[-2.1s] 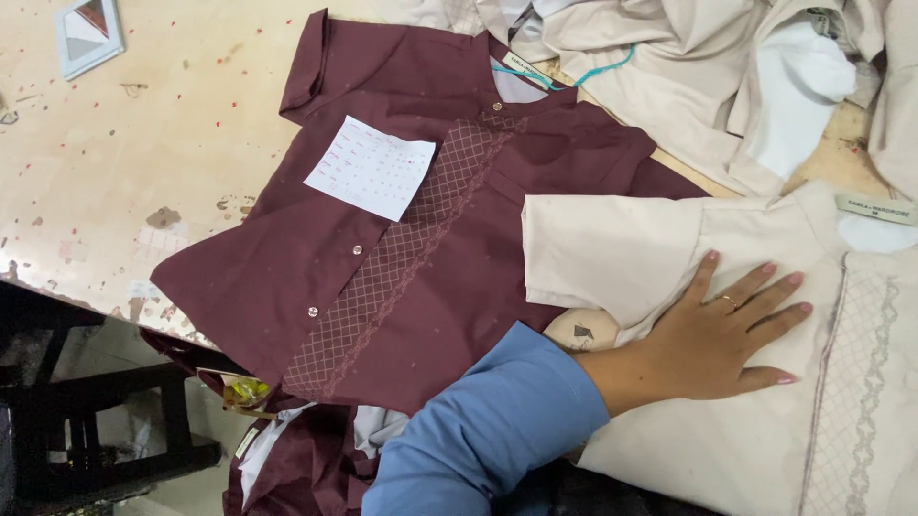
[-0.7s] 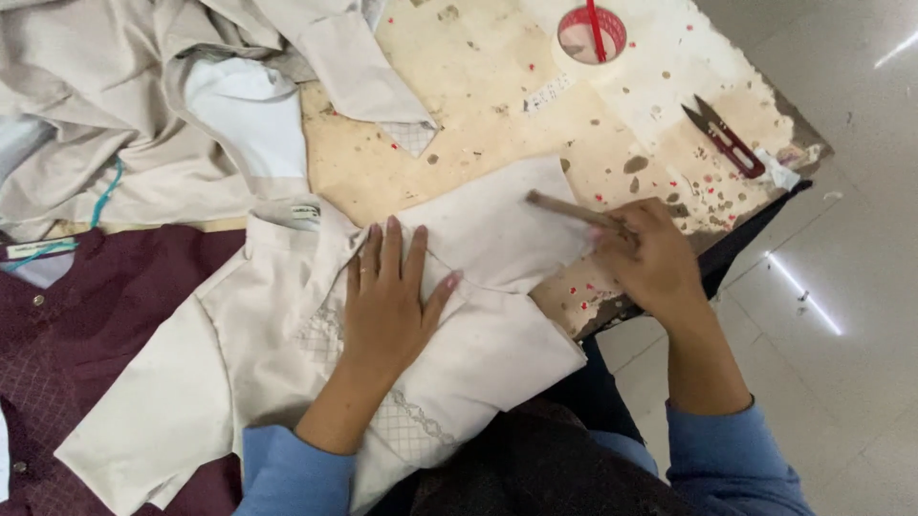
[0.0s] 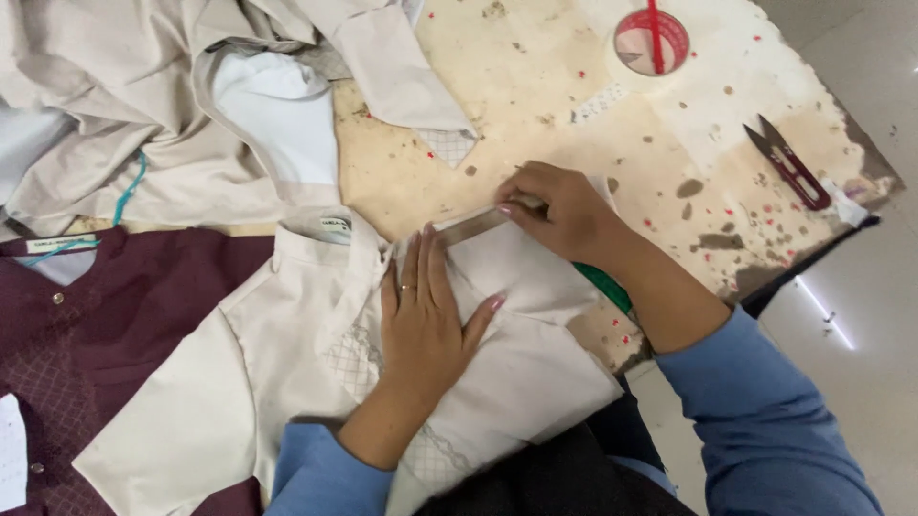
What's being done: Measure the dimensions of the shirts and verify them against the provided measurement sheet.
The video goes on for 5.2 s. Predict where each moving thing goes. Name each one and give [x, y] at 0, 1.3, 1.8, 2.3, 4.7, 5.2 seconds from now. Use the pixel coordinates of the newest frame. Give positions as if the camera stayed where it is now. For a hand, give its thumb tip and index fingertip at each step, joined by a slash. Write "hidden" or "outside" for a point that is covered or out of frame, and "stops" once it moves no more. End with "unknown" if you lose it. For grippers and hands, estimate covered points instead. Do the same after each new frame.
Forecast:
cream embroidered short-sleeve shirt: [384, 394] [367, 404] [367, 404] [367, 404] [404, 312] [399, 328]
multicolored measuring tape: [491, 219] [539, 196] [539, 199] [540, 205] hidden hidden
left hand: [507, 304]/[439, 241] [505, 305]/[451, 240] [502, 303]/[448, 239] [508, 307]/[454, 244] [361, 316]/[313, 273] [358, 370]/[313, 323]
right hand: [501, 206]/[502, 201] [555, 196]/[554, 183] [606, 178]/[596, 177] [600, 180]/[602, 179] unknown

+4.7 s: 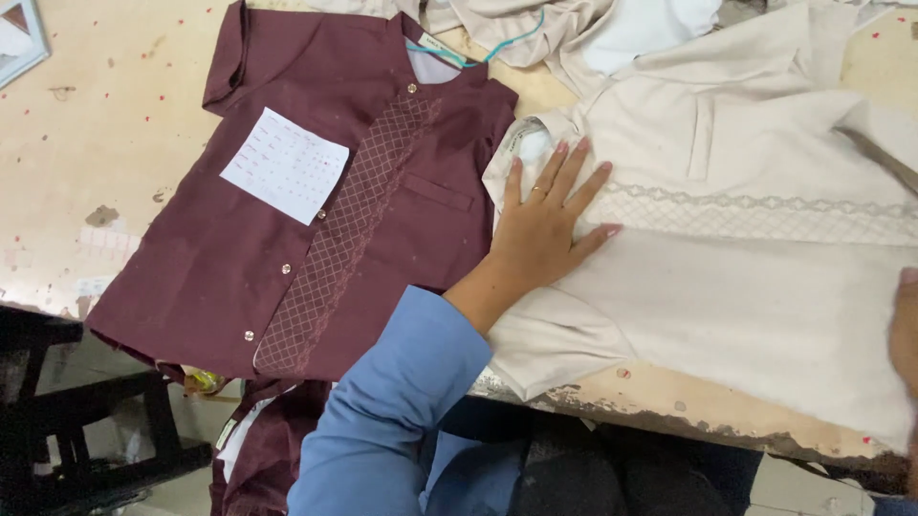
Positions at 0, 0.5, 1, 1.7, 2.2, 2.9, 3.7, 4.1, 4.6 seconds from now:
cream embroidered short-sleeve shirt: [746, 247] [752, 255] [767, 258] [737, 262] [752, 286] [747, 241] [716, 239] stops
multicolored measuring tape: hidden hidden outside [760, 245] [801, 381] outside outside outside [604, 271]
left hand: [612, 229]/[610, 166] [593, 266]/[593, 204] [514, 218]/[483, 229] [501, 205]/[481, 210] [521, 248]/[475, 210] [557, 86]/[539, 97] [560, 183]/[573, 138] [512, 256]/[471, 213] [489, 249]/[494, 246]

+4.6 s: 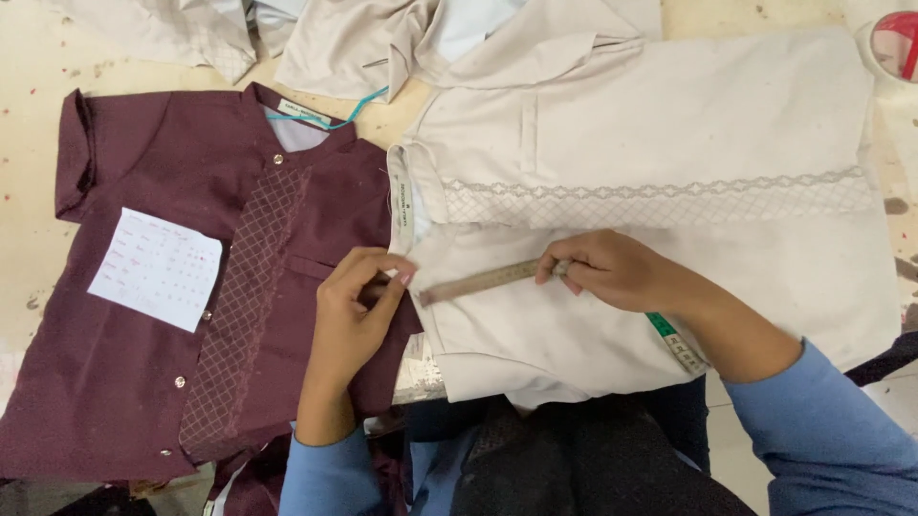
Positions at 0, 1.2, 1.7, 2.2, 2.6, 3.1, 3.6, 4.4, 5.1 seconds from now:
cream embroidered short-sleeve shirt: [638, 222] [638, 222] [610, 208] [607, 209] [611, 207] [634, 214] stops
multicolored measuring tape: [528, 271] [506, 271] [495, 265] [490, 268] [493, 268] [503, 274] [497, 272] [650, 284] [676, 254]
left hand: [409, 274]/[412, 270] [409, 285]/[412, 272] [408, 292]/[414, 280] [404, 292]/[408, 280] [393, 286]/[406, 273] [375, 280]/[403, 265] [408, 289]/[411, 265] [415, 277]/[414, 255] [414, 276]/[412, 249]
right hand: [574, 271]/[549, 288] [559, 275]/[538, 285] [544, 264]/[527, 278] [547, 268]/[528, 285] [545, 268]/[527, 287] [553, 277]/[527, 298] [543, 270]/[534, 292] [915, 307]/[912, 291] outside

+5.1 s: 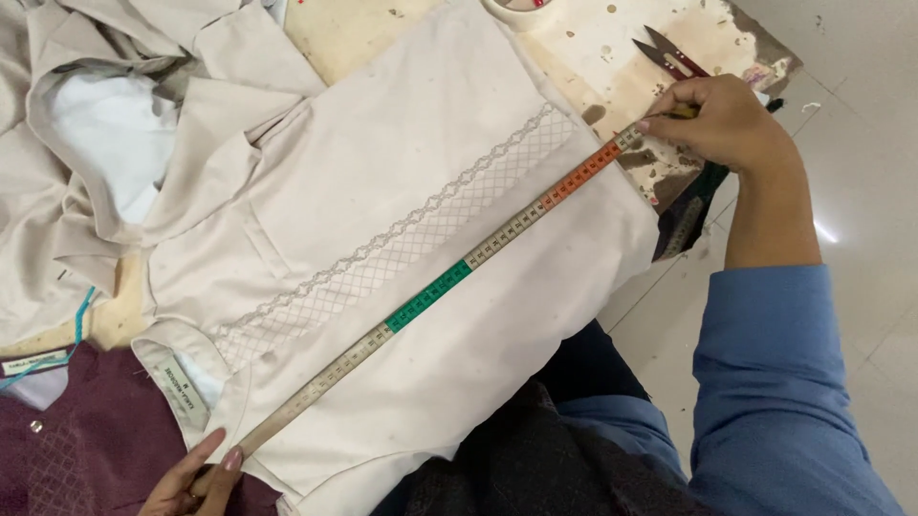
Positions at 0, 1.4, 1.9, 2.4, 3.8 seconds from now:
multicolored measuring tape: [448, 281] [390, 290] [384, 297] [423, 276] [431, 280]
left hand: [238, 457]/[222, 430] [215, 461]/[135, 442] [217, 463]/[113, 459] [209, 456]/[112, 458] [232, 453]/[174, 460]

